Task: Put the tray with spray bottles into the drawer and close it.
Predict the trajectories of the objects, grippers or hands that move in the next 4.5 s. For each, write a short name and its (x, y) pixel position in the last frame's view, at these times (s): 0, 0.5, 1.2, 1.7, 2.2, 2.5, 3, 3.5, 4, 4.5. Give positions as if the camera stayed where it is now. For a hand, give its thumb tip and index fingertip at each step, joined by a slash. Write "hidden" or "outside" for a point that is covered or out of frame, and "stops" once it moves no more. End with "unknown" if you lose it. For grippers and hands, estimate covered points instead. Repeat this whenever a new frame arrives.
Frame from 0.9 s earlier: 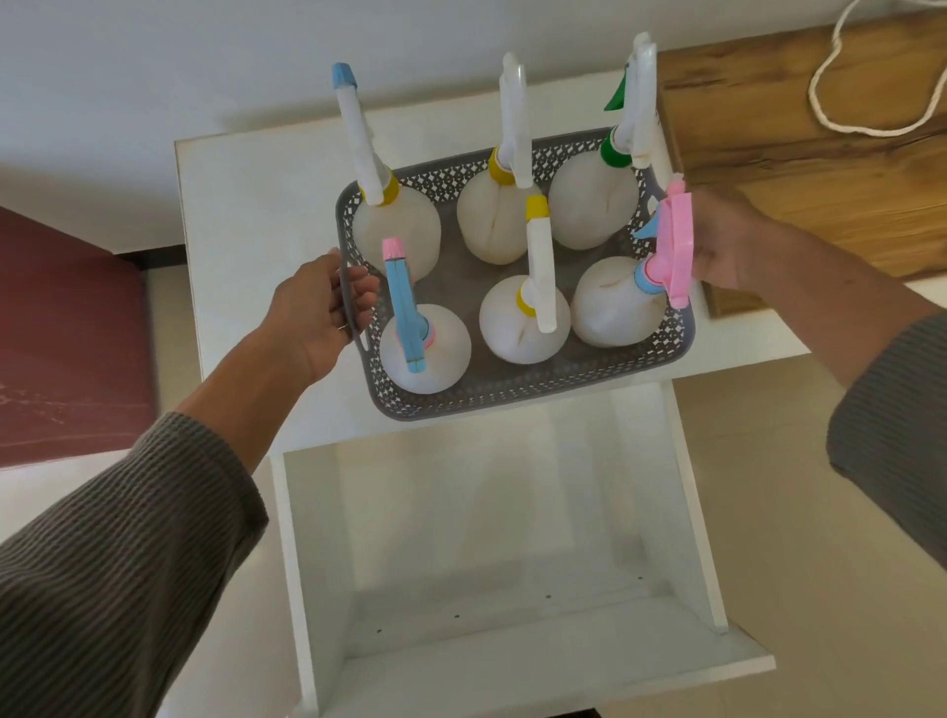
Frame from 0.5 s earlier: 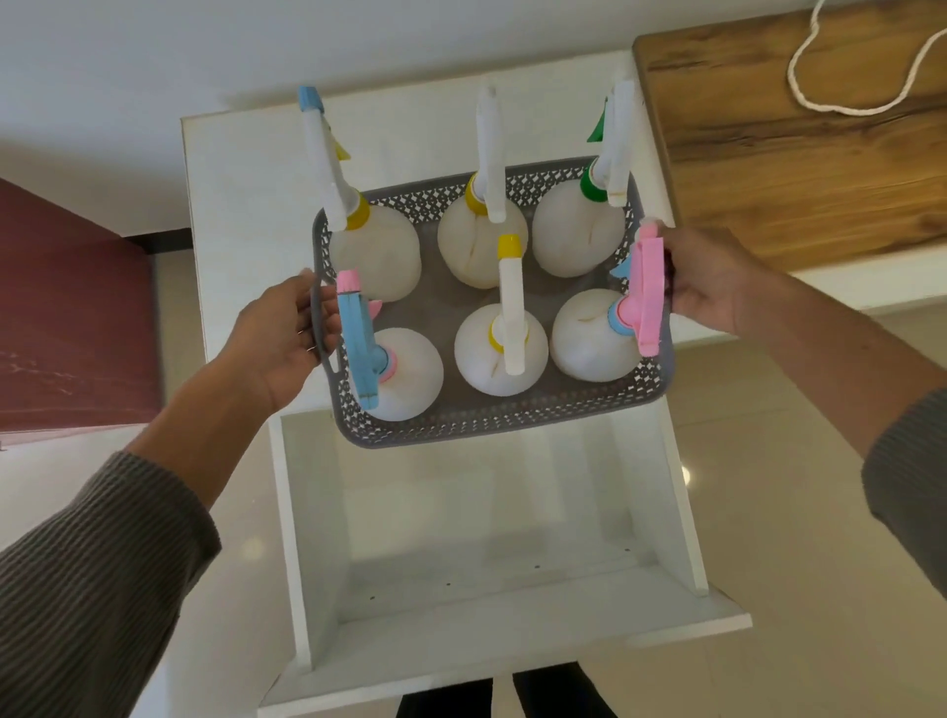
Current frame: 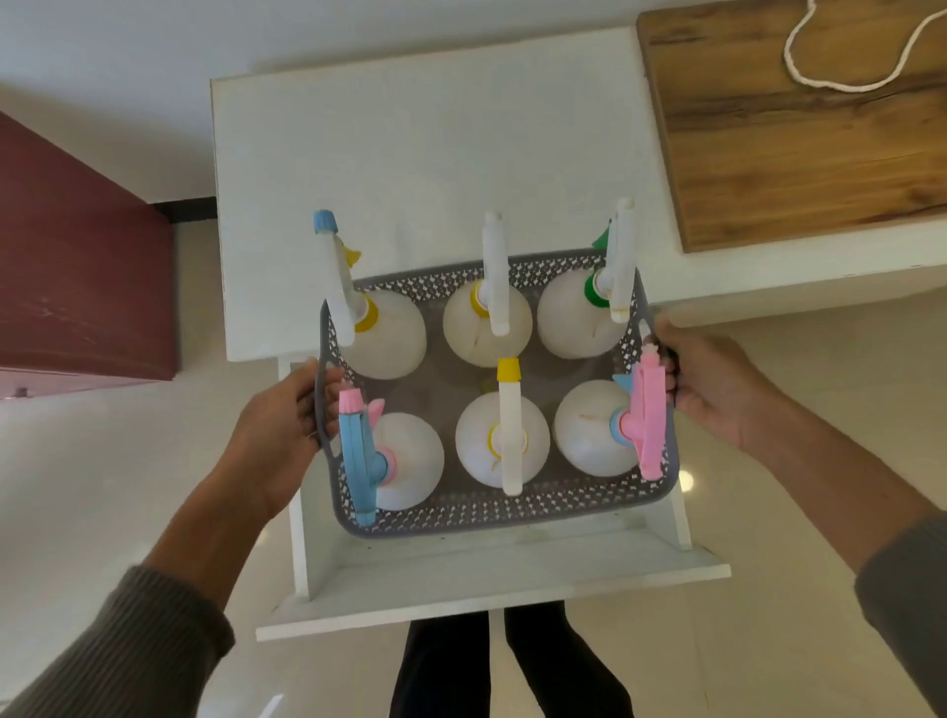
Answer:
gray tray with spray bottles: (497, 391) (486, 481) (474, 433) (473, 429) (475, 432) (470, 443) stops
white drawer: (491, 496) (491, 496) (491, 496) (491, 496) (491, 496) (491, 496) (491, 496) (477, 460) (473, 437) (473, 396)
left hand: (315, 358)/(347, 373) (331, 458)/(360, 470) (386, 444)/(391, 435) (384, 452)/(394, 432) (391, 441)/(393, 432) (367, 468)/(376, 457) (437, 652)/(424, 596) (450, 677)/(427, 613) (454, 629)/(422, 567) (440, 555)/(416, 491)
right hand: (652, 320)/(647, 346) (621, 419)/(613, 448) (576, 408)/(567, 423) (572, 403)/(564, 421) (570, 402)/(562, 423) (580, 431)/(580, 433) (539, 617)/(549, 561) (525, 659)/(544, 591) (521, 616)/(534, 551) (517, 536)/(524, 472)

